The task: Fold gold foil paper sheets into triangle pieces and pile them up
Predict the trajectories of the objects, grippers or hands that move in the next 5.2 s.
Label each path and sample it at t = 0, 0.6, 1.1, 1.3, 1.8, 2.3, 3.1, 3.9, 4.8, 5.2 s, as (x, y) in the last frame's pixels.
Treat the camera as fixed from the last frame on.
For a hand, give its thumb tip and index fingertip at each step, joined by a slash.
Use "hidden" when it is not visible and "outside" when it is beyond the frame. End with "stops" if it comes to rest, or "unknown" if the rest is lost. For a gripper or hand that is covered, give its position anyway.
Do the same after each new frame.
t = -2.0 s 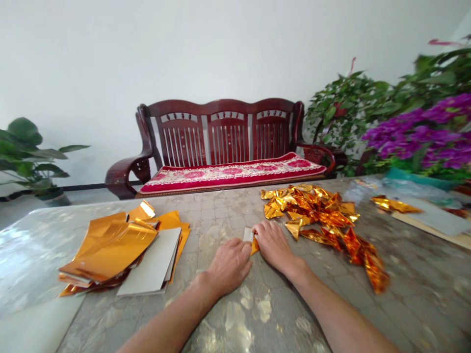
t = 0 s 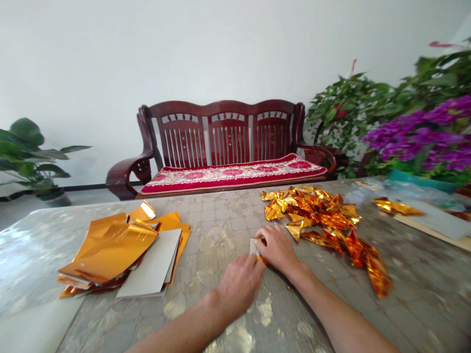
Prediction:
folded gold foil sheet with gray backing: (257, 250) (256, 248) (255, 249) (256, 258) (253, 261) (253, 263) (252, 264) (254, 262) (250, 247) (251, 231)
left hand: (259, 274)/(260, 275) (260, 270)/(260, 270) (258, 263)/(257, 268) (255, 259)/(255, 263) (245, 249)/(248, 237) (244, 247)/(245, 253) (242, 244)/(243, 249) (241, 244)/(243, 247) (236, 232)/(244, 239) (246, 246)/(247, 229)
right hand: (259, 238)/(259, 239) (261, 238)/(254, 236) (261, 241)/(252, 234) (261, 243)/(251, 234) (258, 246)/(247, 235) (255, 246)/(246, 234) (251, 245)/(246, 231) (253, 241)/(252, 243) (257, 231)/(260, 233) (263, 225)/(267, 229)

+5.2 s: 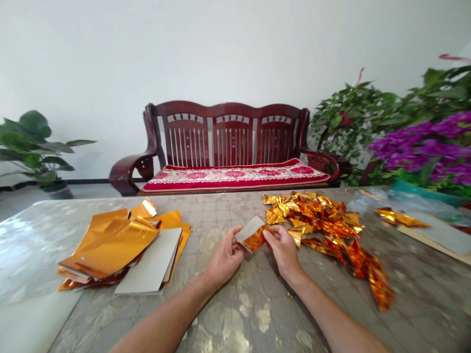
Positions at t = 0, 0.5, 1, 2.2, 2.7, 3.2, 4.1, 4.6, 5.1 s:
folded gold foil sheet with gray backing: (252, 234) (247, 234) (247, 242) (250, 244) (249, 253) (246, 261) (246, 264) stops
left hand: (247, 249)/(248, 231) (244, 243)/(238, 229) (240, 243)/(234, 228) (241, 245)/(239, 249) (245, 248)/(245, 246) (242, 244)/(242, 247) (236, 245)/(238, 251) stops
right hand: (264, 229)/(268, 233) (258, 234)/(264, 238) (253, 239)/(253, 234) (253, 240)/(251, 235) (251, 249)/(249, 250) (249, 247)/(248, 247) (251, 248)/(243, 247) (249, 248)/(242, 251) (251, 250)/(243, 254)

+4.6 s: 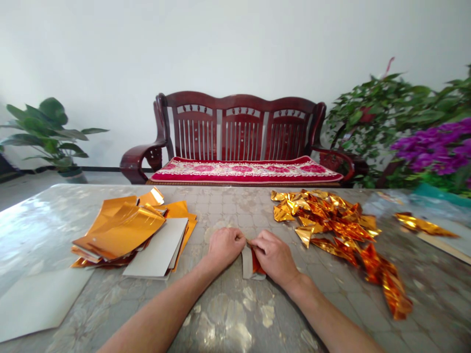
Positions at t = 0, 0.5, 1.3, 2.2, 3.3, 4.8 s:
folded gold foil sheet with gray backing: (251, 262) (250, 262) (248, 262) (249, 263) (248, 263) (245, 250)
left hand: (240, 238)/(241, 245) (242, 237)/(241, 243) (242, 238)/(239, 241) (245, 243)/(252, 244) (243, 252)/(250, 248) (240, 257)/(236, 262)
right hand: (255, 243)/(248, 245) (257, 245)/(249, 249) (258, 251)/(252, 256) (260, 252)/(249, 252) (253, 251)/(250, 255) (252, 249)/(245, 251)

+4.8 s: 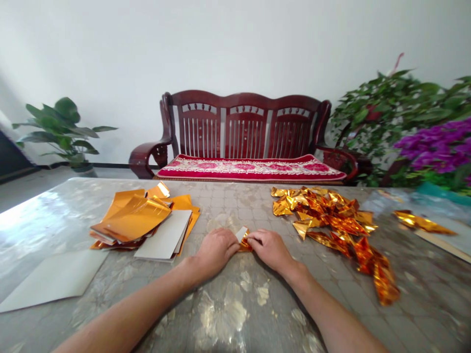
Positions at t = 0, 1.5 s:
folded gold foil sheet with gray backing: (244, 240) (233, 231)
left hand: (239, 245)/(235, 250) (231, 248)/(238, 240)
right hand: (250, 239)/(244, 242) (257, 235)/(253, 223)

